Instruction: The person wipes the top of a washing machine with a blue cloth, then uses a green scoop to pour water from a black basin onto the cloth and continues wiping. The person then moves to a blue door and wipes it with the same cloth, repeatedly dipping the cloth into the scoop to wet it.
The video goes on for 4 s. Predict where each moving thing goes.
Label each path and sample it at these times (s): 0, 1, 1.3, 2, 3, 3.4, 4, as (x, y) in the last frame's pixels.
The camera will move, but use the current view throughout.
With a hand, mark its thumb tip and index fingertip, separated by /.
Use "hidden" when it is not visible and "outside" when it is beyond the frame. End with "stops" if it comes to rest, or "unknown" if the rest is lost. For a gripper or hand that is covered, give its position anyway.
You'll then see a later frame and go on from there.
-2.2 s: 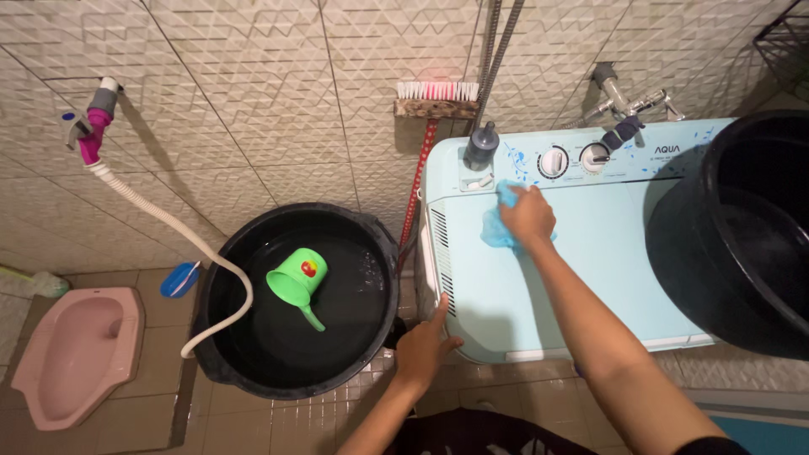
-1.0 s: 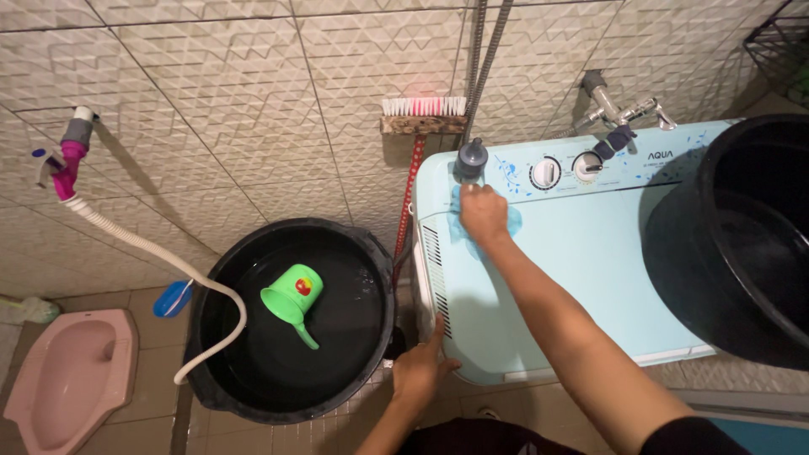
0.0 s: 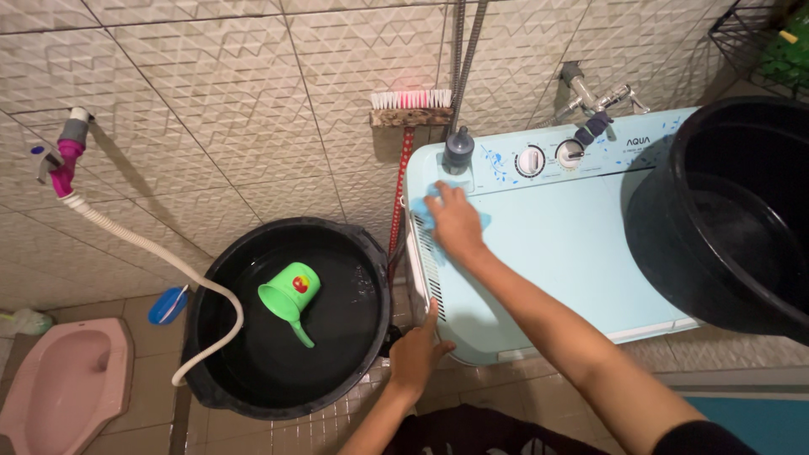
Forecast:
blue mesh cloth: (442, 215) (539, 212) (575, 208) (586, 210) (520, 268) (598, 271) (595, 276)
right hand: (441, 224)/(428, 202) (535, 224)/(527, 196) (568, 214)/(568, 186) (571, 212)/(584, 185) (511, 282)/(502, 252) (585, 283)/(591, 249) (577, 290)/(581, 257)

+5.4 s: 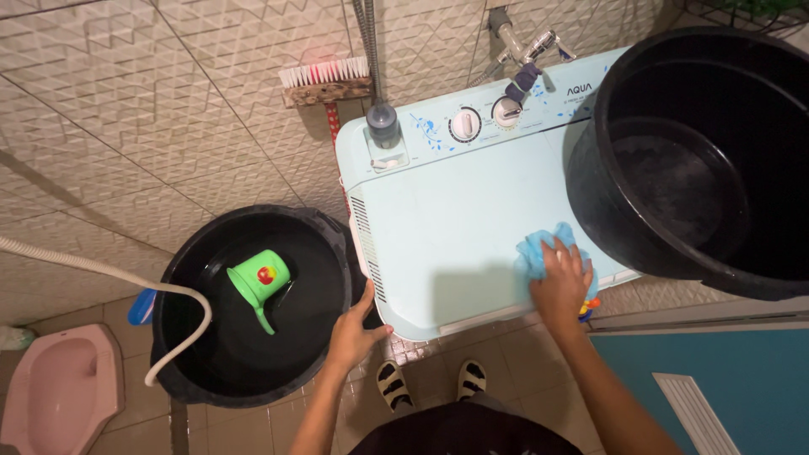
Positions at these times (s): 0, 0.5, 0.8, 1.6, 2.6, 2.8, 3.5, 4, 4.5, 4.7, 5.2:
blue mesh cloth: (549, 258) (522, 264) (435, 291) (362, 221) (387, 263) (385, 276) (350, 229) (356, 243) (375, 272) (377, 278) (337, 279)
green plastic scoop: (259, 279) (259, 279) (259, 279) (259, 279) (259, 279) (259, 279) (259, 279) (259, 279) (262, 273) (264, 275) (263, 252)
left hand: (391, 330)/(367, 278) (392, 330)/(370, 280) (393, 333)/(373, 286) (336, 373)/(324, 351) (285, 372)/(268, 359) (284, 373)/(269, 361) (281, 355)/(270, 349) (271, 323)/(237, 314) (281, 311)/(250, 302) (284, 312)/(265, 310) (280, 287)/(280, 293)
right hand: (538, 277)/(543, 242) (509, 291)/(506, 254) (430, 324)/(407, 291) (340, 240)/(340, 231) (363, 292)/(366, 287) (363, 315)/(368, 309) (327, 240)/(316, 222) (338, 254)/(328, 233) (354, 282)/(346, 262) (357, 286)/(346, 268) (333, 279)/(320, 253)

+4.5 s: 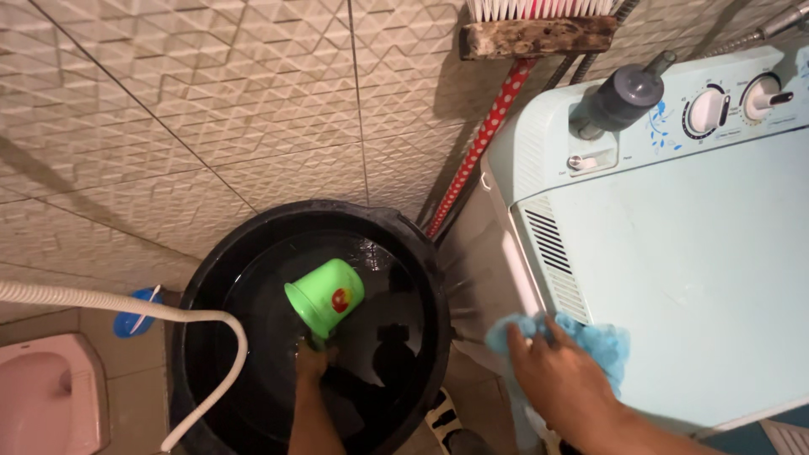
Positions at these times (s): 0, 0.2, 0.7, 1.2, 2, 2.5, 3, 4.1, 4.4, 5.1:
blue mesh cloth: (576, 346) (571, 354) (513, 354) (543, 322) outside (692, 215) (675, 215) (585, 283) (628, 286) (803, 269)
green plastic scoop: (325, 298) (325, 300) (341, 277) (371, 232) outside outside outside (756, 155) (748, 155) (790, 205)
left hand: (341, 345)/(298, 329) (344, 346)/(316, 340) (354, 321)/(352, 327) (389, 322)/(388, 323) outside outside outside (769, 328)/(716, 312) (755, 323)/(703, 313) (795, 350)/(747, 337)
right hand: (533, 356)/(516, 322) (533, 362)/(505, 327) (506, 352)/(476, 306) (556, 285)/(520, 274) outside (700, 186)/(671, 186) (726, 176)/(693, 197) (580, 298)/(585, 259) (631, 307)/(637, 254) outside/(807, 245)

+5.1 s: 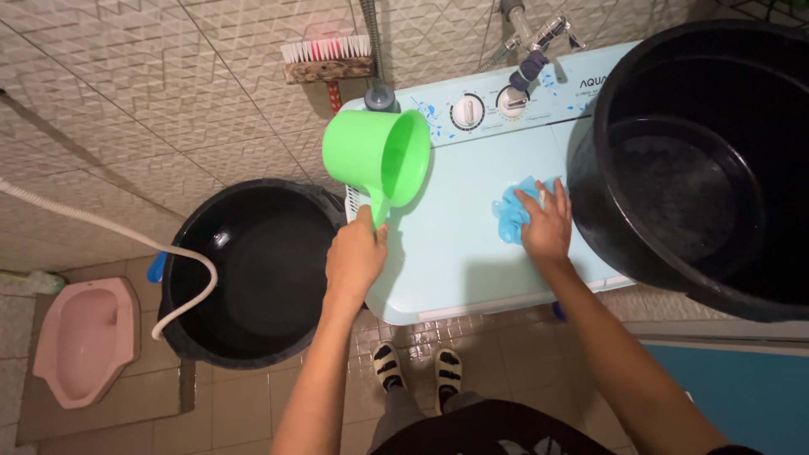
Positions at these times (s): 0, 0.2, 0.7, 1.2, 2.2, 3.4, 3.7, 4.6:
blue mesh cloth: (518, 210) (521, 214) (522, 217) (484, 226) (360, 273) (551, 254) (539, 264) (400, 299)
green plastic scoop: (377, 157) (384, 162) (386, 169) (376, 182) (315, 224) (377, 228) (375, 227) (360, 240)
left hand: (385, 227)/(369, 223) (392, 232)/(375, 228) (396, 239)/(381, 235) (384, 248)/(370, 245) (326, 290)/(314, 285) (377, 295)/(364, 287) (374, 293)/(363, 286) (360, 307)/(349, 299)
right hand: (532, 223)/(516, 193) (533, 227)/(521, 197) (506, 232)/(521, 213) (484, 243)/(481, 216) (362, 299)/(346, 268) (551, 272)/(558, 245) (532, 272)/(544, 255) (403, 322)/(395, 290)

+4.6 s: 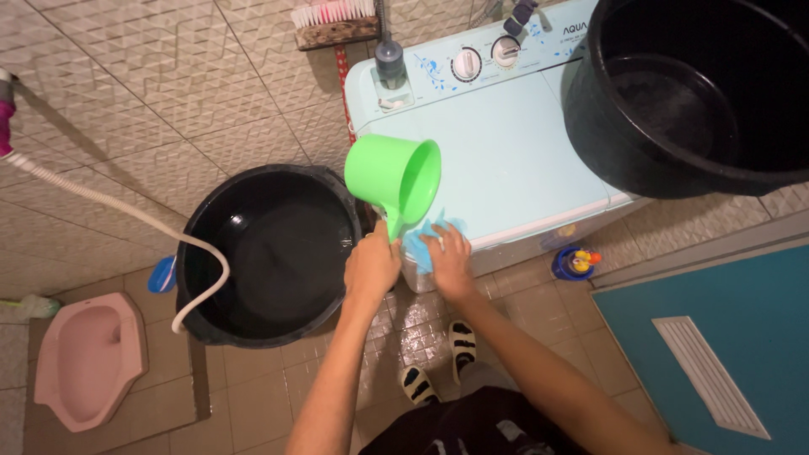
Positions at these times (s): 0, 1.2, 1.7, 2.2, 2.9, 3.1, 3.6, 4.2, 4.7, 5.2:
blue mesh cloth: (427, 243) (352, 256) (333, 242) (317, 224) (321, 226) (320, 229) (323, 239) (324, 250) (303, 231) (288, 171)
green plastic scoop: (393, 178) (268, 270) (245, 296) (252, 288) (261, 305) (255, 302) (243, 287) (261, 287) (255, 263) (222, 185)
left hand: (398, 241)/(385, 236) (296, 311)/(286, 315) (275, 327)/(264, 325) (278, 311)/(269, 317) (289, 320)/(283, 323) (285, 320)/(276, 320) (272, 309)/(263, 306) (279, 299)/(274, 298) (256, 288)/(263, 295) (219, 230)/(229, 236)
right hand: (432, 266)/(423, 234) (366, 259)/(352, 248) (350, 250)/(330, 234) (325, 220)/(316, 210) (319, 220)/(319, 207) (319, 223)/(319, 214) (321, 231)/(325, 222) (323, 239)/(328, 235) (305, 219)/(306, 222) (288, 152)/(279, 154)

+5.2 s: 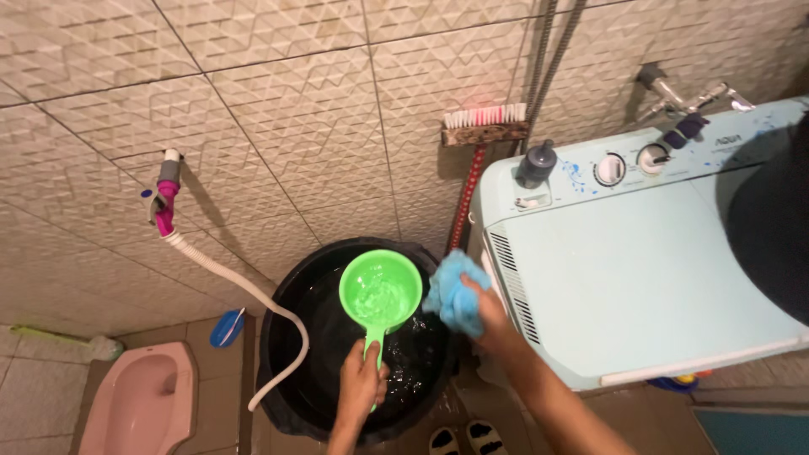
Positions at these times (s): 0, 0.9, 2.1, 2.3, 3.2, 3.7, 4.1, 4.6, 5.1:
blue mesh cloth: (455, 292) (531, 275) outside outside outside outside hidden hidden hidden
green plastic scoop: (380, 294) (565, 286) outside outside outside outside outside outside outside
left hand: (375, 344)/(381, 350) (519, 343)/(519, 361) outside outside outside outside outside outside outside
right hand: (460, 274)/(445, 271) (521, 290)/(521, 259) outside outside outside outside unknown

